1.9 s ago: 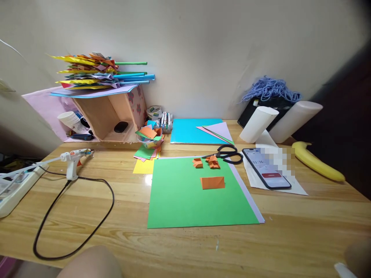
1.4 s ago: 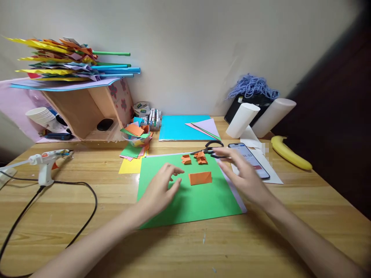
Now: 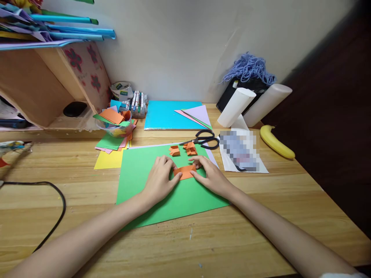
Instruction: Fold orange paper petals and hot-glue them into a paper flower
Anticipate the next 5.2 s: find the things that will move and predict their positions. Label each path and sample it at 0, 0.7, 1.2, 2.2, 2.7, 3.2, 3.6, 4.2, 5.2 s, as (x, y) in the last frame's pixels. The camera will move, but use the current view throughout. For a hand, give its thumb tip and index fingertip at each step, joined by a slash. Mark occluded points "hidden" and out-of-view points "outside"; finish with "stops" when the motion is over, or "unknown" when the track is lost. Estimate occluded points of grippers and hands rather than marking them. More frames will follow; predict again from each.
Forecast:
right hand: (193, 172)/(190, 161) (189, 177)/(186, 166) (193, 180)/(186, 180) (195, 176)/(193, 180) (195, 176)/(193, 181) (194, 176)/(194, 180) (191, 179)/(186, 166) (193, 179)/(192, 176) (193, 177)/(191, 175)

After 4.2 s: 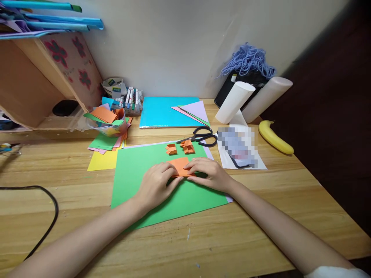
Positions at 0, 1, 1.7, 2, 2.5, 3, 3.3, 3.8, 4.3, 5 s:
orange paper sheet: (180, 167) (182, 172) (187, 184) (186, 185) (186, 185) (185, 179) (185, 167) (184, 189) (181, 176) (182, 176)
left hand: (181, 178)/(178, 177) (174, 171)/(175, 160) (176, 175)/(180, 175) (184, 182)/(179, 182) (183, 180)/(181, 180) (178, 173)/(178, 173) (180, 172)/(182, 182) (185, 184)/(176, 194) (176, 173)/(174, 168) (175, 176)/(177, 171)
right hand: (191, 178)/(189, 176) (190, 177)/(188, 175) (193, 171)/(188, 172) (191, 177)/(188, 177) (189, 177)/(191, 177) (192, 169)/(193, 171) (196, 179)/(193, 181) (190, 176)/(184, 162) (189, 168)/(191, 169) (188, 172)/(185, 170)

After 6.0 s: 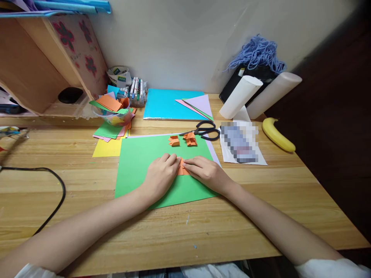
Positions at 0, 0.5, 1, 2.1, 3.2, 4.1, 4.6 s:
right hand: (189, 169)/(182, 168) (190, 169)/(182, 169) (188, 168)/(182, 169) (193, 171)/(200, 176) (188, 170)/(184, 169) stops

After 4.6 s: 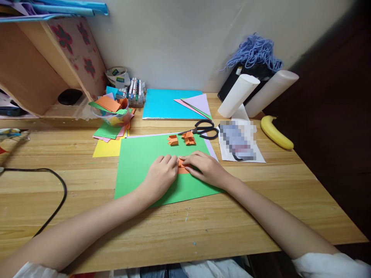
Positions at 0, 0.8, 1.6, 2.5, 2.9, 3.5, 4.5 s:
left hand: (173, 166)/(176, 166) (171, 174)/(173, 173) (174, 175)/(180, 167) (178, 171)/(175, 170) (182, 166)/(176, 164) (179, 168)/(180, 168) (177, 164)/(173, 168)
right hand: (189, 168)/(183, 166) (188, 168)/(180, 166) (189, 166)/(182, 164) (186, 168)/(177, 163) (185, 165)/(182, 155) (191, 165)/(187, 168) (187, 163)/(191, 164)

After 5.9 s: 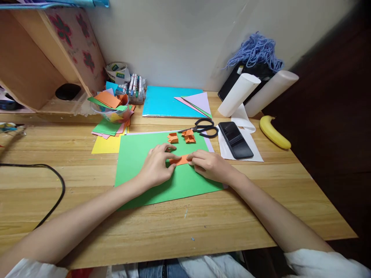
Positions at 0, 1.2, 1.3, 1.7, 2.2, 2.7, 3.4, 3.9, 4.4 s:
orange paper sheet: (181, 160) (182, 164) (183, 164) (183, 167) (184, 167) (182, 169) (181, 166) (182, 165) (184, 165)
left hand: (175, 164)/(181, 161) (183, 159)/(185, 160) (183, 160)/(185, 160) (184, 162)/(184, 164) (185, 163)/(183, 168) (183, 168)/(182, 169) (183, 166)/(179, 168) (181, 156)/(181, 163) (181, 159)/(184, 156)
right hand: (196, 162)/(191, 167) (189, 162)/(186, 160) (189, 161)/(187, 160) (189, 162)/(189, 164) (189, 162)/(189, 165) (186, 165)/(188, 166) (187, 164)/(187, 166) (187, 164)/(188, 165) (188, 162)/(191, 163)

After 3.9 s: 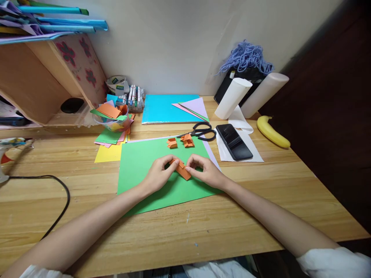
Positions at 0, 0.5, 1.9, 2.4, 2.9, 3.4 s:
left hand: (180, 161)/(181, 167) (180, 164)/(184, 160) (183, 167)/(183, 169) (185, 168)/(185, 164) (184, 171)/(182, 161) (182, 169)/(182, 160)

